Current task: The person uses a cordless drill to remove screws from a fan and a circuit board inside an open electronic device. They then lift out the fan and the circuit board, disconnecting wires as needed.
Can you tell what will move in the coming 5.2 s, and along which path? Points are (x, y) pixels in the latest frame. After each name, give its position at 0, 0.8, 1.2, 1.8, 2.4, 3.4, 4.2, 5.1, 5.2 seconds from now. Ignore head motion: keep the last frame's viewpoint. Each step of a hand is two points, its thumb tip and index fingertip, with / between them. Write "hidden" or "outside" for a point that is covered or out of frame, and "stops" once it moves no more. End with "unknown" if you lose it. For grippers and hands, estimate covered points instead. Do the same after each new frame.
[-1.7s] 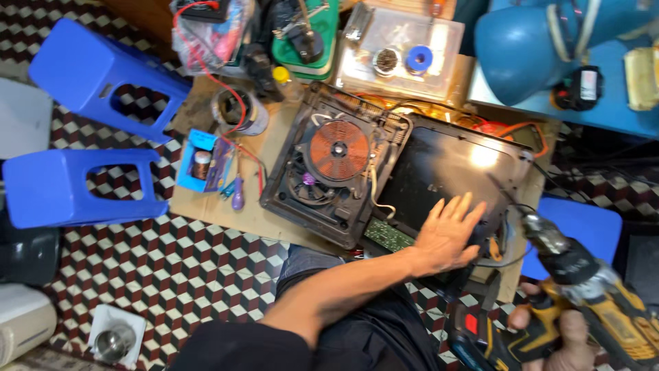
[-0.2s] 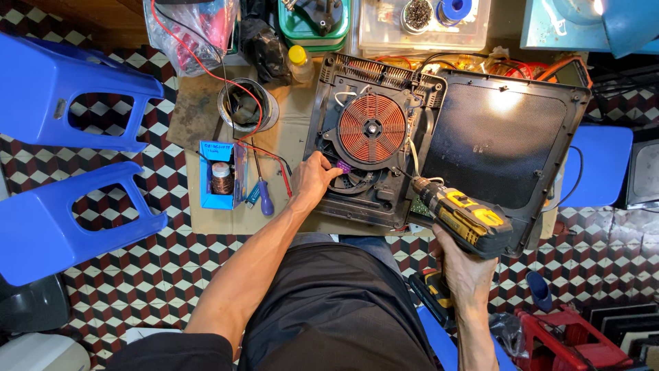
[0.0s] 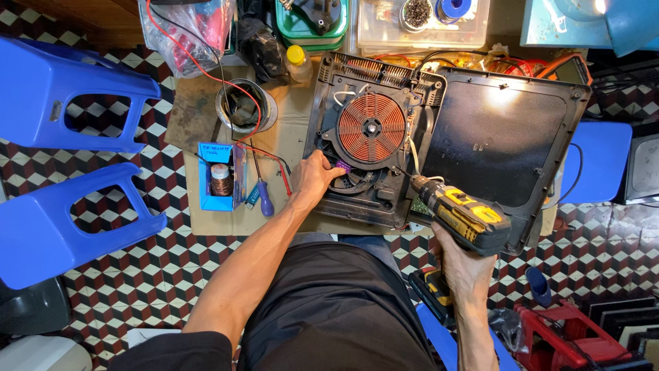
yellow and black cordless drill: (459, 221) (456, 212) (443, 211) (436, 205) (433, 195) (484, 137) (476, 104) (480, 96) (480, 97)
left hand: (345, 172)/(325, 169) (348, 170)/(325, 167) (348, 170)/(324, 166) (347, 168)/(324, 166) (348, 165)/(329, 166) (400, 163)/(395, 157) (404, 156)/(393, 154) (407, 87)/(404, 81) (408, 87)/(403, 79)
right hand: (436, 228)/(445, 220) (432, 220)/(442, 214) (424, 226)/(441, 211) (418, 220)/(434, 189) (410, 204)/(424, 188) (455, 152)/(469, 141) (448, 113)/(458, 101) stops

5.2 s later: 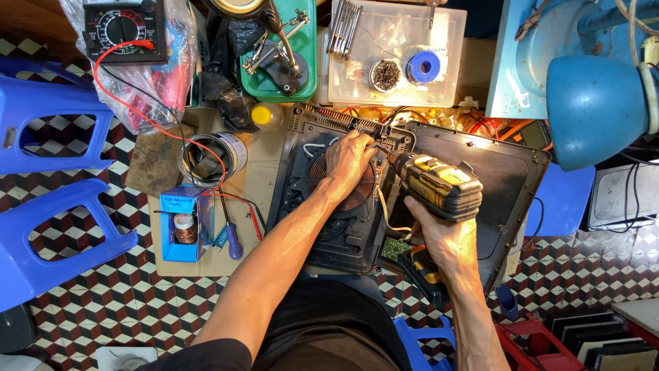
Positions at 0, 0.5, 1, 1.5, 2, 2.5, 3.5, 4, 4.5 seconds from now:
yellow and black cordless drill: (438, 191) (435, 192) (434, 189) (422, 164) (428, 165) (420, 187) (370, 218) (337, 229) (331, 227)
left hand: (375, 151)/(371, 143) (374, 152)/(370, 144) (376, 150)/(372, 141) (373, 151)/(367, 147) (370, 152)/(369, 147) (359, 157)/(364, 149) (260, 154)/(254, 145) (285, 201)/(279, 188) (284, 196)/(284, 185)
right hand: (407, 201)/(416, 190) (406, 203)/(416, 193) (406, 201)/(420, 185) (400, 185)/(412, 157) (400, 187)/(415, 178) (389, 203)/(408, 182) (341, 240)/(354, 221) (316, 251)/(325, 241) (310, 249)/(322, 231)

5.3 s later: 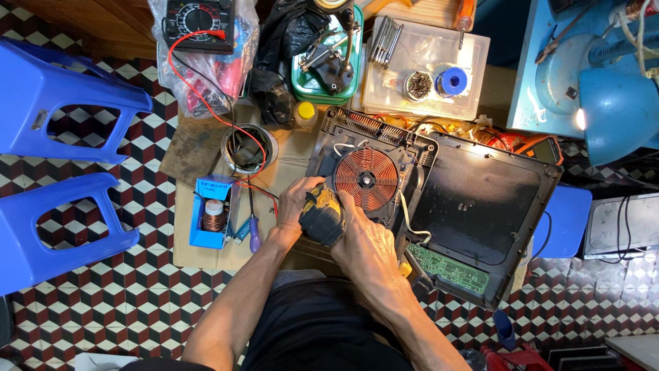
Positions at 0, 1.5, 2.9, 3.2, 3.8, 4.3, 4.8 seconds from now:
yellow and black cordless drill: (325, 216) (417, 296) (457, 294) (461, 296) (460, 297) (460, 291) (484, 326)
round copper induction coil: (367, 179) (367, 179) (369, 180) (372, 174) (383, 157) (374, 169) (370, 178)
left hand: (318, 194)/(323, 179) (311, 185)/(310, 181) (365, 224)/(386, 203) (365, 221)/(386, 207) (377, 167)/(392, 156) (368, 207)/(379, 198) (372, 213)/(386, 201)
right hand: (344, 237)/(343, 192) (388, 303)/(399, 284) (429, 293)/(430, 284) (431, 295)/(434, 285) (431, 297)/(432, 287) (431, 289)/(437, 276) (455, 316)/(456, 303)

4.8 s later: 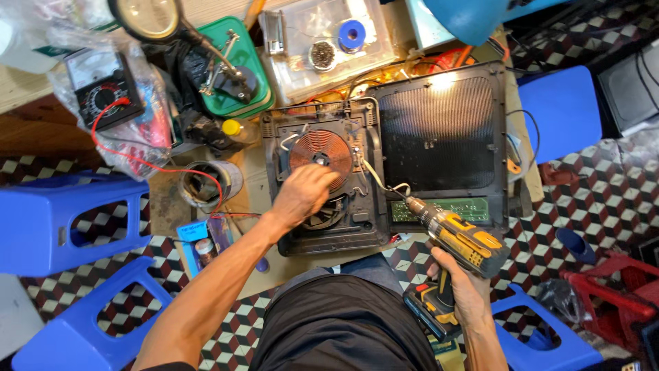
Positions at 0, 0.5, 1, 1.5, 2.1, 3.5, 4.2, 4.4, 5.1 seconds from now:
yellow and black cordless drill: (460, 249) (531, 314) (602, 192) (552, 144) (535, 155) stops
round copper induction coil: (320, 160) (319, 159) (335, 137) (329, 132) (323, 144) (311, 149) (307, 155) stops
left hand: (326, 191)/(332, 174) (356, 174)/(368, 155) (349, 156)/(341, 128) (337, 151)/(327, 135) (348, 159)/(338, 142) (341, 164)/(329, 150) (338, 165)/(327, 156) stops
right hand: (434, 252)/(435, 239) (521, 297)/(530, 284) (603, 184)/(599, 173) (555, 141)/(539, 138) (518, 163)/(539, 164) (342, 151)/(346, 158) (328, 158)/(337, 162) (326, 157)/(336, 161) (333, 164)/(333, 159)

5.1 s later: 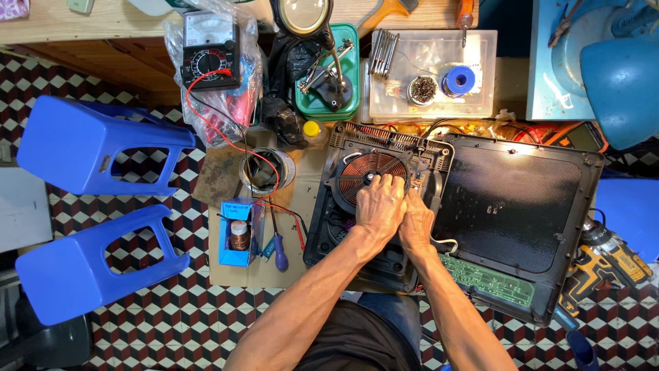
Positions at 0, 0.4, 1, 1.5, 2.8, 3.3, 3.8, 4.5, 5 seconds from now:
yellow and black cordless drill: (601, 259) (601, 259) (601, 259) (601, 259) (601, 259) (601, 259) (601, 259) (605, 263) (654, 300)
round copper induction coil: (371, 178) (371, 178) (369, 178) (366, 163) (359, 127) (347, 139) stops
left hand: (401, 199)/(396, 187) (403, 200)/(395, 187) (401, 203)/(395, 188) (379, 170)/(376, 169) (358, 119)/(362, 114) (358, 173)/(362, 158) (375, 236)/(370, 206) (344, 310)/(332, 296) (340, 284)/(333, 274)
right hand: (397, 199)/(399, 194) (398, 205)/(397, 192) (394, 206)/(397, 200) (406, 183)/(412, 170) (474, 292)/(482, 278) (505, 312)/(512, 302) (640, 354)/(635, 352) (579, 276)/(590, 262) (618, 306)/(641, 307)

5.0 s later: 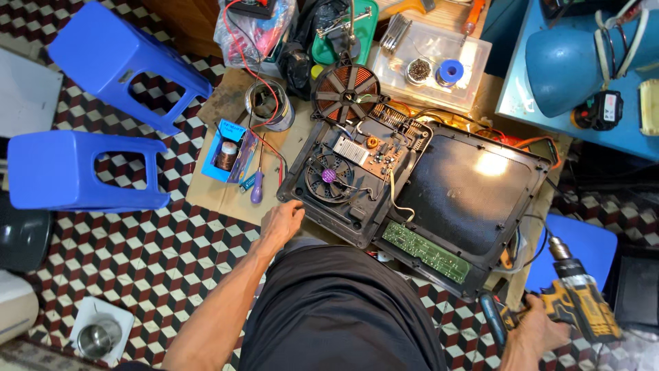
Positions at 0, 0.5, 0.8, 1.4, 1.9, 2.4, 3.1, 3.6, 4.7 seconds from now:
yellow and black cordless drill: (566, 301) (498, 369) (482, 300) (397, 207) (371, 165) (371, 164) (357, 162) (355, 142) (361, 157)
left hand: (302, 211)/(300, 203) (297, 166)/(299, 160) (303, 155)/(302, 139) (313, 155)/(304, 132) (332, 142)/(332, 138) (333, 143)/(334, 142) (335, 142)/(335, 144) (335, 146)/(334, 144) (331, 142)/(333, 136)
right hand: (532, 287)/(551, 291) (526, 321)/(552, 320) (444, 272)/(464, 261) (362, 196)/(377, 189) (340, 154)/(352, 155) (339, 153)/(354, 151) (333, 149)/(347, 149) (322, 133)/(339, 125) (325, 144)/(340, 142)

